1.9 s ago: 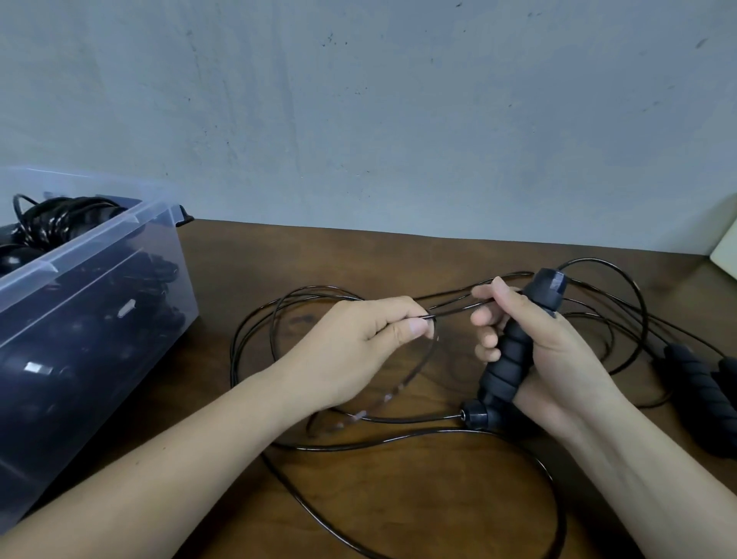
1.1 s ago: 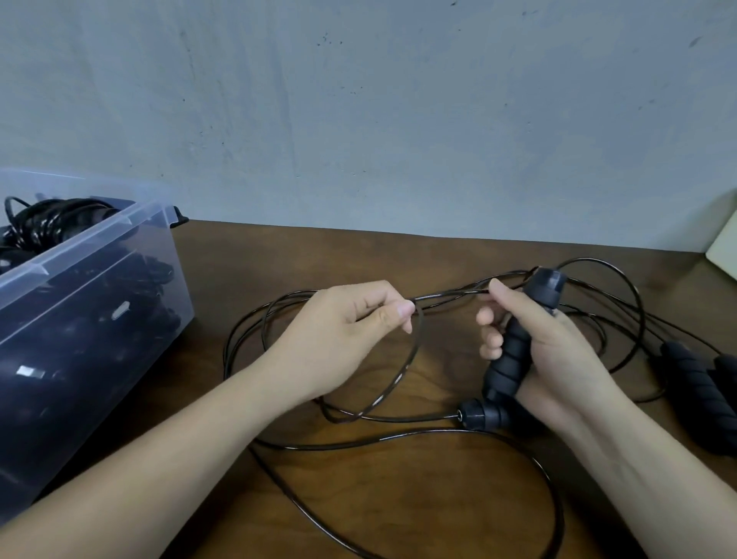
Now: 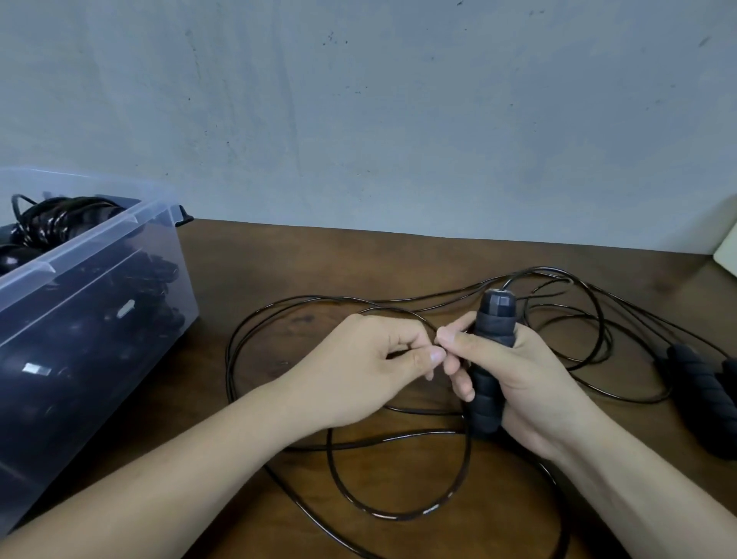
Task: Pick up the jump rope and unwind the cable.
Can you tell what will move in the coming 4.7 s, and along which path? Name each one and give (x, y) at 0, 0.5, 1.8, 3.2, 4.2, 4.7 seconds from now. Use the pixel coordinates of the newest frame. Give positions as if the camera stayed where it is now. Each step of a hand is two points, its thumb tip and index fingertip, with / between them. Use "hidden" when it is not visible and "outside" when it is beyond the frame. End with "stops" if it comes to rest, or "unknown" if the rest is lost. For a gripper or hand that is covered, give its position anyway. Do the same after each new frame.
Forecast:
black jump rope with foam handles: (491, 371) (508, 357) (536, 340) (489, 371) (506, 363) (508, 354)
left hand: (436, 350)/(425, 378) (418, 314)/(411, 346) (426, 330)/(423, 359) (439, 342)/(436, 378) (444, 343)/(439, 381) (432, 339)/(424, 381)
right hand: (444, 337)/(447, 352) (475, 304)/(470, 329) (507, 286)/(500, 296) (448, 330)/(454, 361) (466, 318)/(463, 333) (472, 307)/(462, 315)

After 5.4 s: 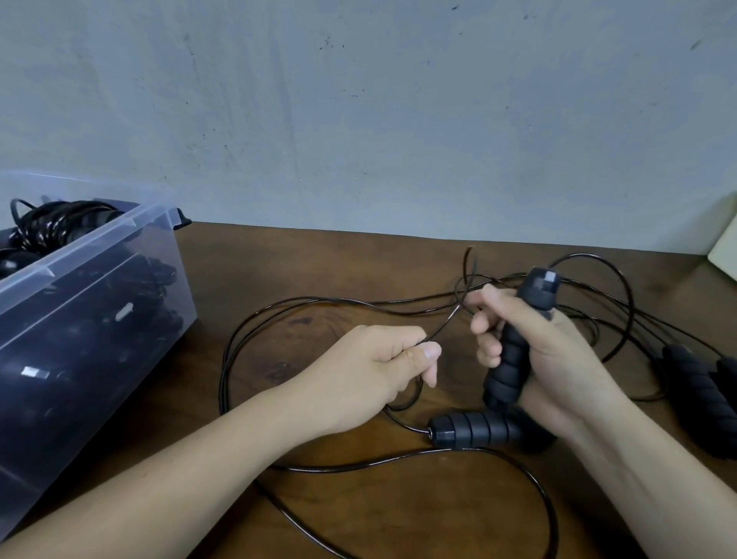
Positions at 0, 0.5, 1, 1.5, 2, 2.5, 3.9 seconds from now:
black jump rope with foam handles: (516, 346) (515, 349) (490, 367) (529, 339) (491, 369) (539, 333) (419, 430)
left hand: (430, 345)/(423, 385) (442, 347)/(431, 385) (432, 344)/(427, 387) (432, 346)/(429, 385) (432, 353)/(430, 388) (436, 354)/(427, 391) (387, 292)/(403, 319)
right hand: (484, 297)/(470, 305) (477, 306)/(488, 316) (448, 330)/(440, 339) (497, 290)/(513, 301) (449, 331)/(450, 353) (509, 280)/(497, 287) (389, 380)/(382, 393)

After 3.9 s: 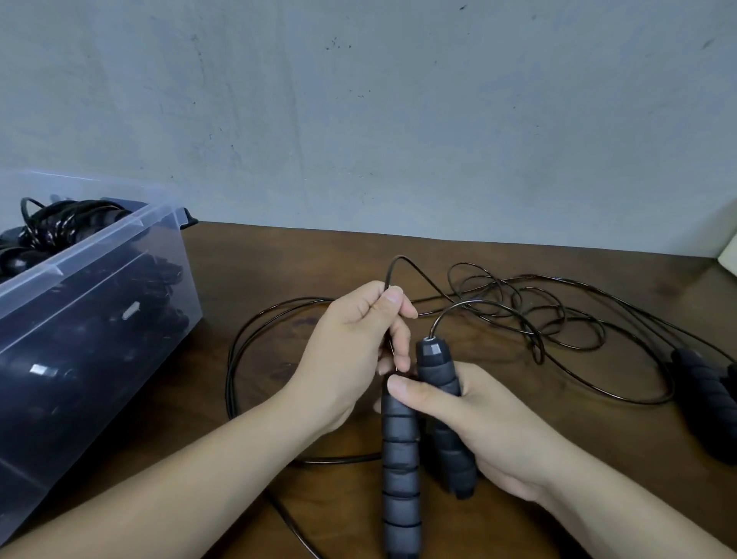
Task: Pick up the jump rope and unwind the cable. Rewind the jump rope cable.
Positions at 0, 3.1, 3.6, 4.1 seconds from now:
black jump rope with foam handles: (424, 432) hidden hidden (453, 387)

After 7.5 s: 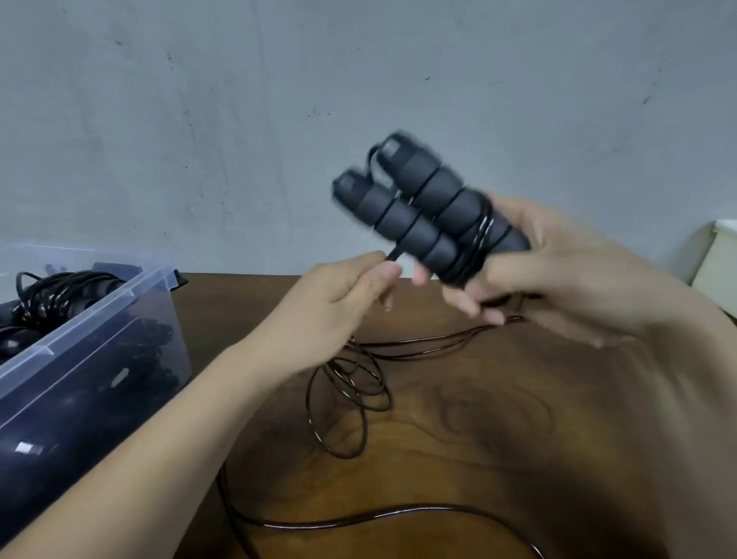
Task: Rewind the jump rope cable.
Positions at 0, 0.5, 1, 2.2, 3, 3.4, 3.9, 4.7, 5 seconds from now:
black jump rope with foam handles: (438, 221) (434, 278) (424, 310) (418, 329) (419, 222) (416, 263) (414, 361) (425, 237) (425, 259)
left hand: (386, 271)/(383, 310) (398, 291)/(384, 320) (361, 304)/(364, 317) (378, 278)/(343, 299) (422, 313)/(412, 333) (399, 310)/(384, 325) (401, 329)/(380, 328) (419, 333)/(401, 346) (397, 311)/(378, 323)
right hand: (466, 297)/(421, 251) (463, 304)/(433, 263) (471, 358)/(417, 312) (478, 363)/(444, 345) (434, 270)/(441, 214) (435, 299)/(436, 266) (462, 392)/(441, 363) (448, 292)/(452, 233) (450, 297)/(448, 253)

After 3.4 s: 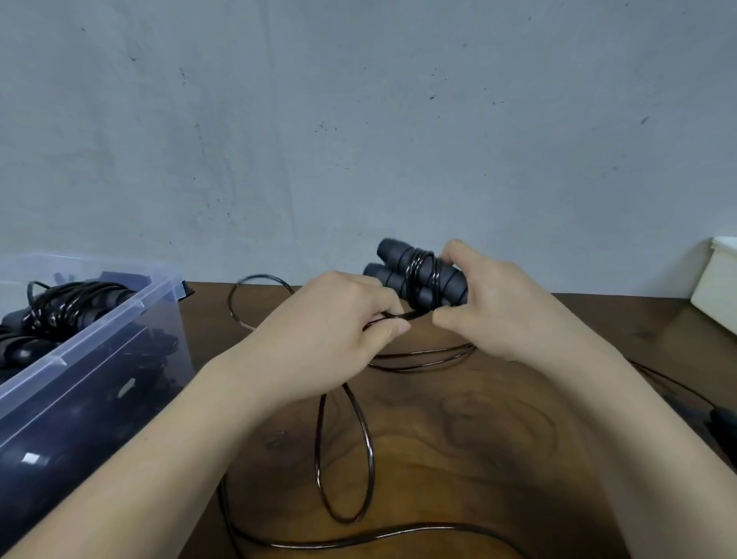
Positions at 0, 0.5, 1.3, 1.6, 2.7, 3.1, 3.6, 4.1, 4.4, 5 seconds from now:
black jump rope with foam handles: (423, 278) (422, 376) (432, 253) (432, 274) (418, 381) (437, 370) (436, 368) (451, 357) (458, 357) (472, 352)
left hand: (407, 324)/(391, 339) (409, 344)/(388, 342) (425, 347)/(408, 360) (405, 326)/(386, 337) (349, 284)/(376, 252) (419, 293)/(397, 182) (409, 312)/(414, 311) (356, 265)/(354, 248) (333, 243)/(326, 232) (310, 259)/(295, 242)
right hand: (441, 313)/(442, 281) (469, 407)/(448, 377) (454, 307)/(459, 250) (455, 312)/(454, 268) (419, 391)/(432, 378) (440, 377)/(444, 368) (440, 378)/(433, 364) (444, 368)/(463, 363) (454, 367)/(466, 358) (469, 360)/(482, 355)

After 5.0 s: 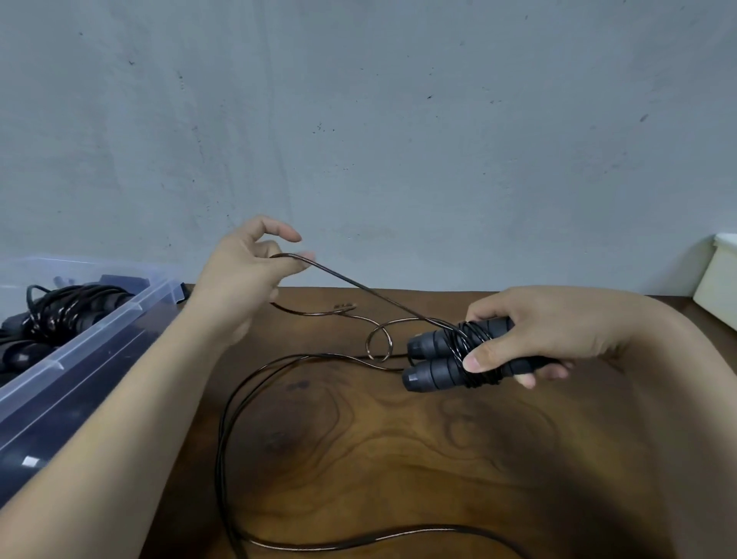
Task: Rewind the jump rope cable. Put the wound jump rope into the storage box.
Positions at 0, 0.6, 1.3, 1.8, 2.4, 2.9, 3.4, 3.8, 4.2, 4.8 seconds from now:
black jump rope with foam handles: (470, 353) (488, 336) (499, 326) (503, 327) (470, 345) (371, 387) (440, 254) (393, 352) (389, 349) (357, 254)
left hand: (307, 260)/(293, 243) (303, 272)/(294, 272) (286, 276)/(285, 273) (299, 296)/(284, 280) (362, 309)/(398, 273) (383, 327)/(383, 336) (431, 346)/(409, 354) (414, 340)/(391, 333) (365, 297)/(361, 313) (369, 257)/(393, 283)
right hand: (467, 360)/(480, 355) (478, 344)/(497, 341) (491, 334)/(511, 330) (495, 337)/(514, 332) (469, 356)/(489, 349) (397, 434)/(388, 388) (452, 303)/(468, 267) (420, 385)/(412, 348) (427, 387)/(424, 355) (373, 303)/(402, 285)

